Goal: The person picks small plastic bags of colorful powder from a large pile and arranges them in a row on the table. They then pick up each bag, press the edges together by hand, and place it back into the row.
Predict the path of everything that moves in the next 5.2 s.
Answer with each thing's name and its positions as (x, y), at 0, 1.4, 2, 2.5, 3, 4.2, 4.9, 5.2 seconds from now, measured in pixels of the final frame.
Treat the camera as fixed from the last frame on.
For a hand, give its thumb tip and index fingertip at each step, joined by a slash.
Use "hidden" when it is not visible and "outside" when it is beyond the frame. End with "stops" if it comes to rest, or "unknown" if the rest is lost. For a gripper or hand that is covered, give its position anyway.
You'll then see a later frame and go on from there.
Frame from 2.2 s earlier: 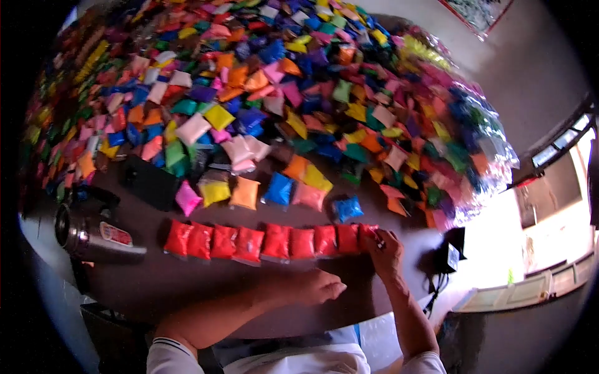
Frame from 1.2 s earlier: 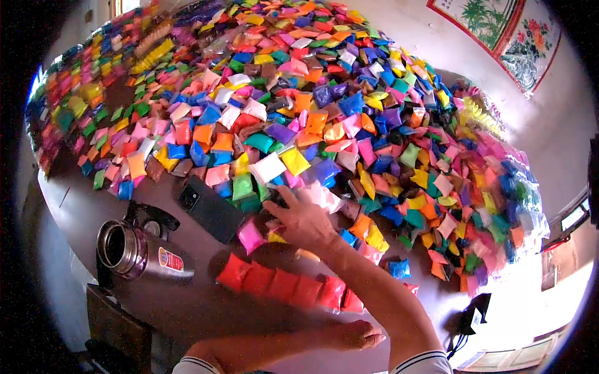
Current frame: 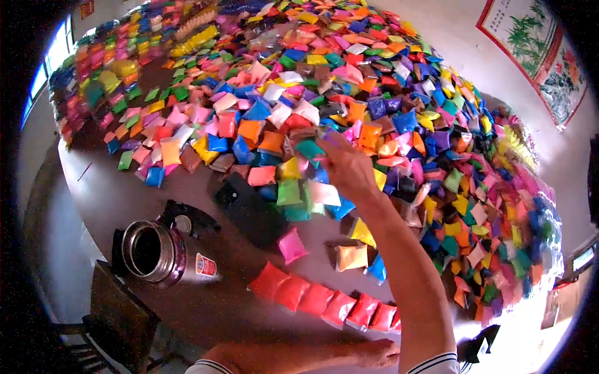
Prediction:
red powder bag: (298, 122) (299, 117) (388, 128) (459, 231) (426, 342) (401, 362) stops
small pink pointed tool: hidden hidden hidden hidden (438, 341) (420, 364) (414, 363) (420, 364)
left hand: (406, 362)/(400, 361) (395, 355)/(389, 354) (398, 364)/(391, 359) (397, 351)/(389, 360) (378, 347)/(378, 358) (391, 363)/(383, 360) stops
right hand: (327, 158)/(324, 146) (298, 126)/(306, 111) (390, 136)/(388, 130) (467, 230)/(462, 239) (421, 340)/(417, 334) (409, 363)/(405, 356) (400, 360)/(394, 357) (409, 361)/(401, 355)

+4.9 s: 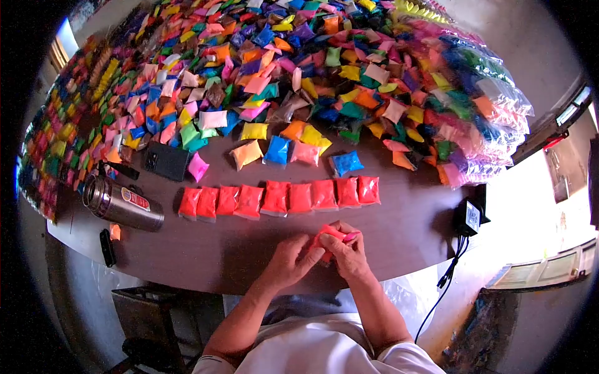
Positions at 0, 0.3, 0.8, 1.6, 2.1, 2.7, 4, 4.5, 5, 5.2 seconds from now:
left hand: (321, 251)/(315, 242) (316, 244)/(312, 238) (318, 247)/(315, 238) (315, 245)/(315, 238) (315, 246)/(315, 245) (311, 249)/(313, 256) (317, 247)/(318, 248) (316, 245)/(317, 243) (316, 248)/(319, 253) (316, 250)/(323, 249)
right hand: (326, 236)/(322, 236) (332, 233)/(326, 230) (326, 233)/(322, 233) (324, 235)/(318, 232) (339, 229)/(326, 226) (331, 241)/(329, 229) (327, 232)/(323, 232) (332, 227)/(322, 227) (334, 242)/(322, 226) (329, 242)/(326, 234)

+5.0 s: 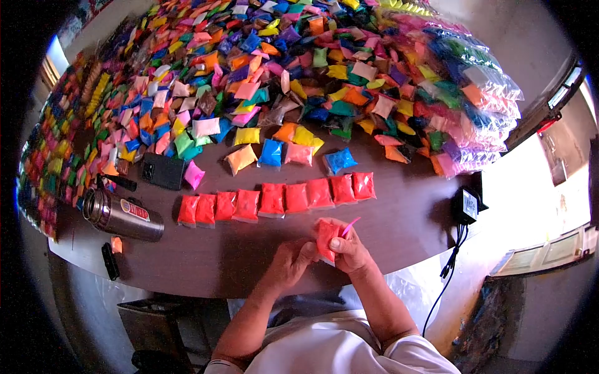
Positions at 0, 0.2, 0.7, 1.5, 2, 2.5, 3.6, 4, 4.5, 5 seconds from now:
red powder bag: (327, 239) (326, 241) (317, 233) (328, 235) (319, 233) (332, 241) (396, 182) (393, 184) (388, 185) (382, 187)
small pink pointed tool: (349, 227) (348, 230) (348, 237) (345, 234) (353, 230) (354, 228) (411, 184) (399, 180) (373, 182) hidden
left hand: (315, 246)/(318, 251) (315, 247)/(322, 247) (307, 240)/(319, 235) (316, 246)/(319, 241) (306, 240)/(316, 245) (310, 245)/(313, 254) (317, 246)/(312, 255) (317, 246)/(313, 251) (315, 247)/(310, 252) (315, 248)/(308, 253)
right hand: (331, 238)/(319, 224) (327, 238)/(324, 231) (324, 231)/(321, 226) (320, 233)/(319, 235) (337, 231)/(321, 225) (335, 242)/(329, 228) (398, 180)/(396, 183) (386, 180)/(396, 172) (365, 185)/(372, 177) (323, 192)/(328, 181)

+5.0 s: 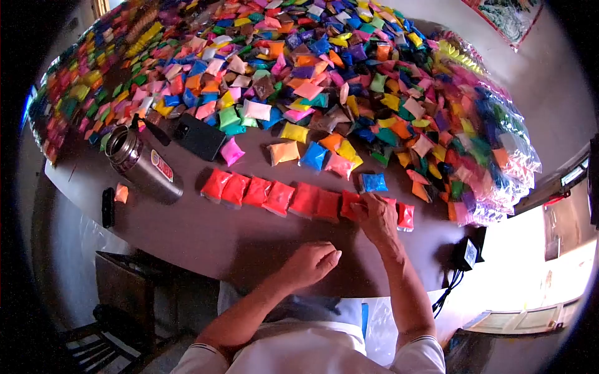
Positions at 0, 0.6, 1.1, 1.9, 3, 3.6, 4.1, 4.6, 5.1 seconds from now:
red powder bag: hidden hidden hidden hidden hidden (266, 36) (355, 123) (388, 228) (388, 236)
small pink pointed tool: hidden hidden hidden hidden hidden (284, 29) (387, 128) (407, 234) (405, 237)
left hand: (340, 256)/(330, 259) (338, 258)/(331, 257) (336, 258)/(337, 256) (354, 266)/(361, 258) (363, 233)/(367, 238) (346, 209)/(349, 219) (380, 237)/(375, 247) (377, 235)/(373, 237) (377, 247)/(374, 242)
right hand: (357, 207)/(363, 199) (311, 199)/(317, 193) (261, 192)/(262, 181) (218, 183)/(219, 174) (270, 48)/(272, 47) (273, 32)/(275, 35) (364, 127)/(367, 122) (390, 234)/(387, 230) (390, 234)/(384, 235)

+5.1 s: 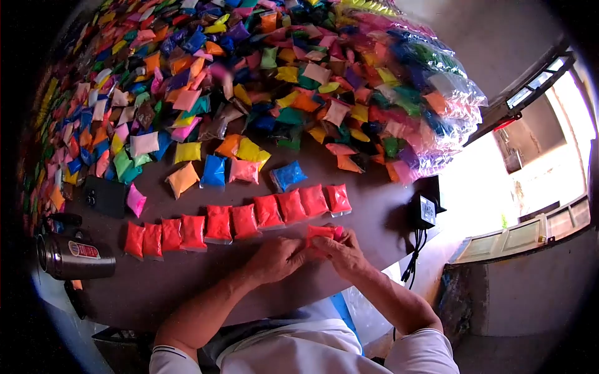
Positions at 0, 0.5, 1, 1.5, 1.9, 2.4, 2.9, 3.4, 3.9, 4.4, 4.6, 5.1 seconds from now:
red powder bag: (320, 237) (320, 237) (319, 238) (313, 240) (320, 241) (318, 241) (305, 240) (311, 240) (314, 240) (315, 239) (313, 239) (364, 198)
small pink pointed tool: (339, 233) (340, 229) (339, 227) (334, 232) (340, 236) (345, 235) (335, 236) (338, 239) (338, 239) (334, 236) (332, 239) (381, 195)
left hand: (311, 253)/(308, 245) (312, 249)/(308, 242) (307, 244)/(307, 249) (307, 245)/(302, 250) (309, 250)/(307, 250) (307, 247)/(305, 252) (312, 257)/(314, 246) (310, 260)/(307, 249) (306, 258)/(304, 254) (308, 258)/(303, 256) (309, 252)/(303, 252) (310, 257)/(299, 257)
right hand: (319, 236)/(315, 237) (322, 230)/(316, 234) (323, 241)/(314, 227) (322, 237)/(316, 236) (316, 238)/(312, 236) (323, 241)/(321, 236) (311, 239)/(310, 229) (313, 241)/(308, 237) (316, 246)/(310, 233) (311, 240)/(309, 238) (315, 241)/(310, 237) (365, 199)/(364, 202)

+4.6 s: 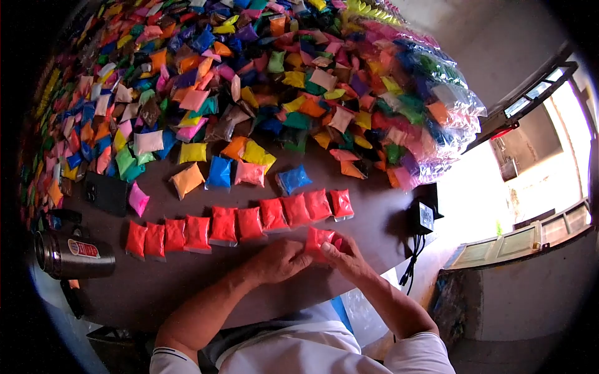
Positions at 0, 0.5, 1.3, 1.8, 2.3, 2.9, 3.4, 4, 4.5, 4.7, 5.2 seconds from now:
red powder bag: (319, 242) (369, 204) (356, 201) (348, 195) (342, 192) stops
small pink pointed tool: (337, 242) (385, 201) (367, 205) (360, 197) hidden hidden hidden hidden hidden hidden hidden
salmon powder bag: (194, 99) (194, 99) (194, 99) (194, 99) (194, 99) (184, 102) (134, 96) (141, 111) stops
left hand: (315, 255)/(308, 255) (315, 260)/(304, 260) (314, 258)/(302, 260) (314, 257)/(303, 258) (311, 259)/(299, 260) (308, 257)/(304, 257) (307, 258)/(303, 258) (311, 256)/(304, 257) (309, 264)/(300, 265) (308, 262)/(301, 264) unknown
right hand: (321, 245)/(315, 241) (369, 204)/(368, 207) (353, 204)/(361, 194) (343, 199)/(349, 186) (331, 167)/(334, 171) (181, 119)/(191, 80) (143, 104)/(146, 75) (243, 67)/(261, 62) (195, 75)/(201, 71) (214, 45)/(216, 43) (222, 43)/(225, 36)

